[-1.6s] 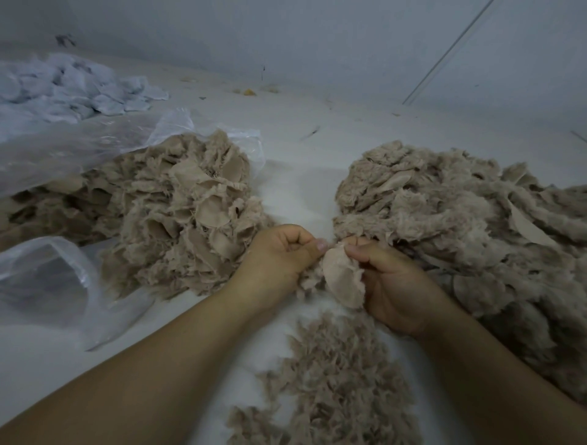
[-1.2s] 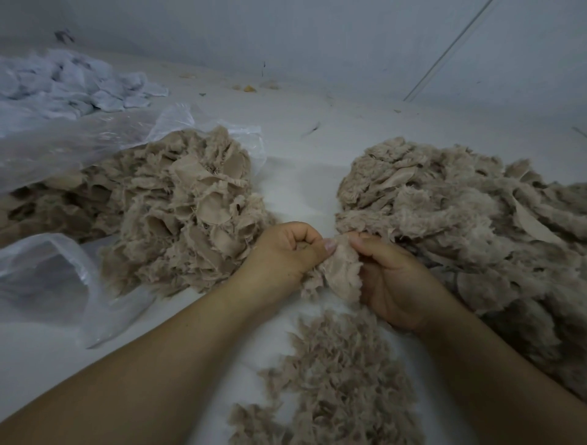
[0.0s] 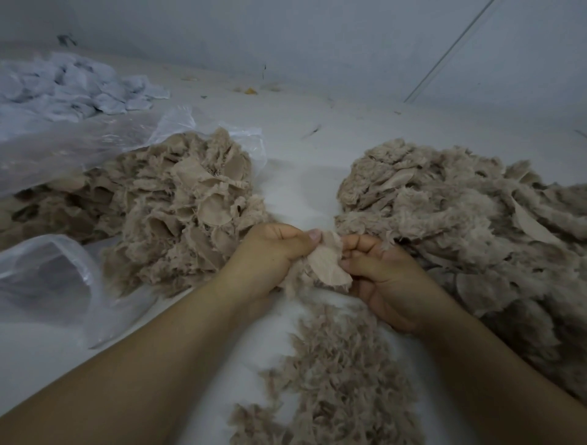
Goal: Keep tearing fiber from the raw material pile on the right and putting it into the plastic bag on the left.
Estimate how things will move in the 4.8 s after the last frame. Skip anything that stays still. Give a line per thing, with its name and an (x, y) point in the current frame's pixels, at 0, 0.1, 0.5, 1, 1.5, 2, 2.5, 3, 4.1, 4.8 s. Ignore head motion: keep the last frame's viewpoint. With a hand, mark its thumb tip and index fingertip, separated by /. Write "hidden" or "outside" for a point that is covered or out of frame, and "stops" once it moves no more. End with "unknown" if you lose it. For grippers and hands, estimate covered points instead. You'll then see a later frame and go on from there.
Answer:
beige oval fabric piece: (328, 262) (329, 255) (194, 111) (183, 145) stops
long frayed beige fabric piece: (296, 279) (294, 278) (290, 251) (328, 265) (310, 240) (333, 261) (338, 262) (339, 261) (177, 167) (177, 167)
small beige fabric piece: hidden hidden hidden hidden hidden hidden hidden hidden (343, 237) (335, 248)
left hand: (321, 233)/(325, 255) (318, 231)/(319, 258) (281, 202)/(294, 202) (335, 243)/(331, 245) (299, 228)/(302, 231) (335, 240)/(342, 245) (335, 255)/(329, 243) (345, 240)/(323, 274) (329, 245)/(333, 245) (326, 227)/(325, 249)
right hand: (334, 264)/(329, 249) (338, 255)/(330, 243) (342, 253)/(331, 246) (338, 252)/(340, 251) (348, 246)/(353, 243) (331, 254)/(321, 248) (335, 253)/(331, 255) (336, 247)/(325, 256) (364, 222)/(338, 217) (338, 244)/(349, 253)

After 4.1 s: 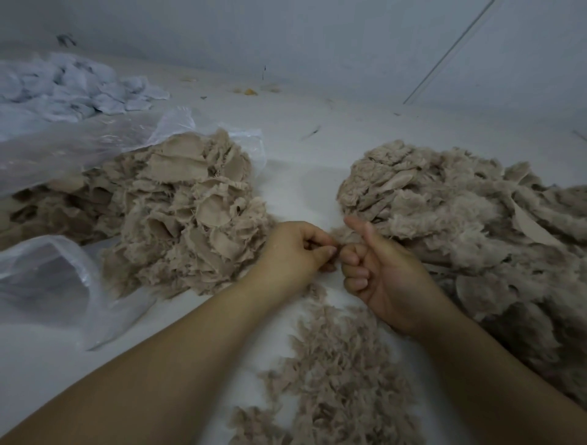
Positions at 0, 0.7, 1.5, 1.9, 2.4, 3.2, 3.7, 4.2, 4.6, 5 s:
small beige fabric piece: (343, 239) (335, 250) (334, 258) (325, 248) (328, 253) (273, 198) stops
rounded beige fabric scrap: hidden hidden hidden hidden hidden hidden hidden hidden (339, 253) (334, 227)
left hand: (329, 247)/(333, 247) (326, 228)/(325, 251) (322, 219)/(320, 249) (318, 223)/(322, 245) (320, 219)/(317, 252) (332, 256)/(348, 257) (338, 246)/(349, 242) (338, 247)/(344, 248) (335, 248)/(333, 240) (316, 229)/(322, 238)
right hand: (364, 223)/(338, 218) (338, 245)/(350, 255) (344, 254)/(351, 253) (344, 258)/(355, 255) (339, 254)/(358, 257) (363, 236)/(357, 259) (372, 219)/(343, 218) (366, 221)/(338, 222) (364, 224)/(336, 230) (364, 222)/(357, 236)

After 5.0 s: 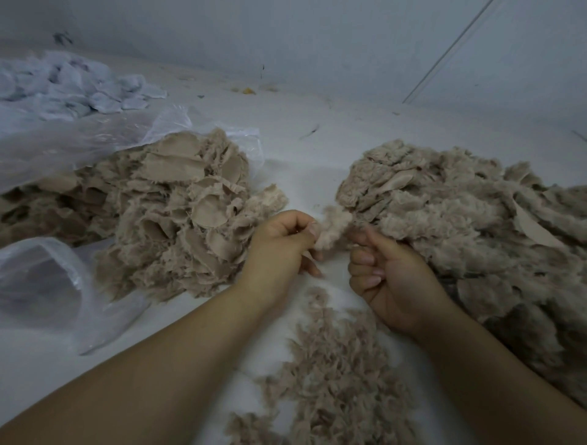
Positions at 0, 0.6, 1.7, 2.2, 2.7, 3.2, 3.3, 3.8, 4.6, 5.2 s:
rounded beige fabric scrap: (333, 228) (341, 240) (336, 261) (337, 257) (339, 259) (340, 261) (339, 257) (340, 266) (314, 233) (235, 149)
left hand: (314, 230)/(320, 239) (329, 244)/(327, 245) (334, 240)/(335, 252) (325, 232)/(322, 244) (332, 236)/(332, 245) (341, 240)/(332, 246) (332, 233)/(320, 234) (339, 253)/(331, 266) (314, 221)/(310, 244) (314, 221)/(318, 208)
right hand: (363, 223)/(356, 237) (347, 230)/(345, 247) (340, 255)/(355, 264) (338, 245)/(345, 257) (333, 252)/(324, 258) (344, 234)/(343, 257) (348, 232)/(349, 258) (336, 242)/(328, 256) (335, 256)/(319, 253) (361, 238)/(369, 257)

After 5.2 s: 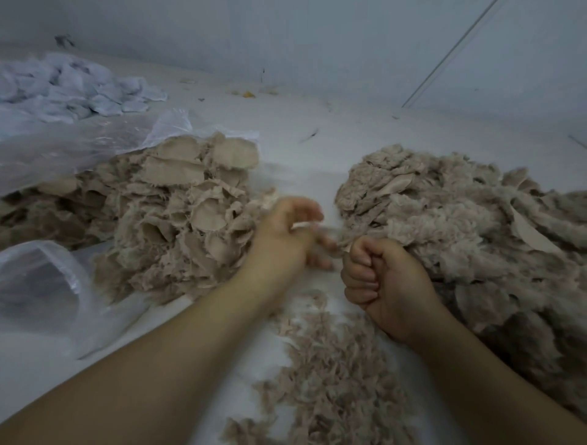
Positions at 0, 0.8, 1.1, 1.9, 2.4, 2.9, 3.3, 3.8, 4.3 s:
frayed beige fabric scrap: hidden (340, 245) (336, 241) (330, 239) (327, 231) (318, 243) (336, 258) (325, 257) (310, 244)
left hand: (313, 225)/(318, 212) (333, 256)/(340, 243) (318, 231)/(325, 241) (328, 235)/(330, 252) (318, 240)/(327, 216) (316, 250)/(319, 222) (310, 260)/(332, 252) (331, 235)/(313, 243) (302, 222)/(300, 243)
right hand: (361, 242)/(369, 261) (364, 224)/(334, 225) (360, 228)/(340, 237) (349, 229)/(322, 244) (339, 234)/(319, 232) (339, 240)/(329, 252) (345, 232)/(327, 246) (338, 245)/(322, 250) (342, 250)/(333, 254)

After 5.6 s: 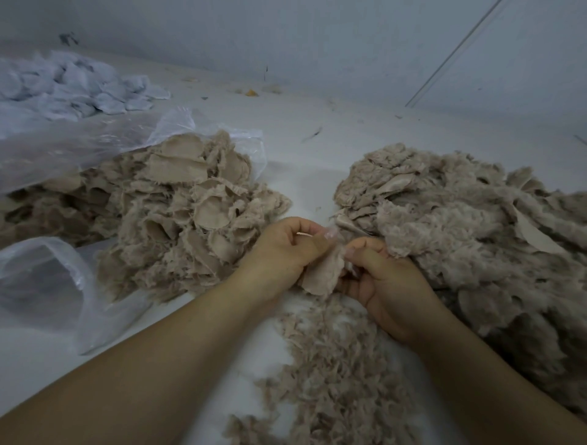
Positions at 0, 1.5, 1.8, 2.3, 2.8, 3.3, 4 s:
frayed beige fabric scrap: (324, 271) (313, 244) (331, 251) (245, 167) hidden hidden hidden
left hand: (335, 234)/(328, 240) (300, 213)/(300, 233) (318, 223)/(317, 239) (312, 220)/(314, 222) (318, 238)/(323, 248) (304, 221)/(309, 230) (329, 231)/(336, 235)
right hand: (340, 250)/(345, 257) (329, 262)/(333, 275) (327, 257)/(323, 266) (348, 246)/(342, 251) (352, 241)/(340, 227) (349, 241)/(348, 242) (347, 237)/(323, 241)

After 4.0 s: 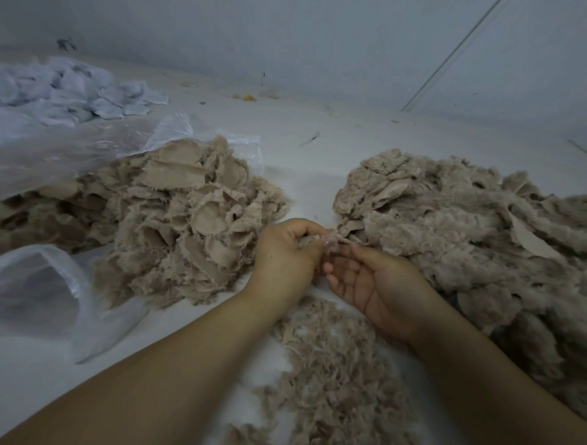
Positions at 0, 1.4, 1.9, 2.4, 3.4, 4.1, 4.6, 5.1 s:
fuzzy beige fabric piece: (326, 241) (335, 258) (332, 281) (329, 269) (323, 246) (324, 248) (306, 240) (235, 217)
left hand: (327, 236)/(334, 240) (327, 255)/(324, 252) (336, 254)/(332, 269) (325, 243)/(328, 264) (316, 237)/(309, 255) (317, 242)/(310, 258) (304, 229)/(298, 252) (323, 250)/(338, 248)
right hand: (344, 242)/(321, 246) (335, 259)/(336, 236) (342, 253)/(346, 252) (342, 250)/(330, 247) (342, 250)/(340, 253) (351, 246)/(340, 248) (335, 255)/(326, 256) (351, 249)/(354, 263)

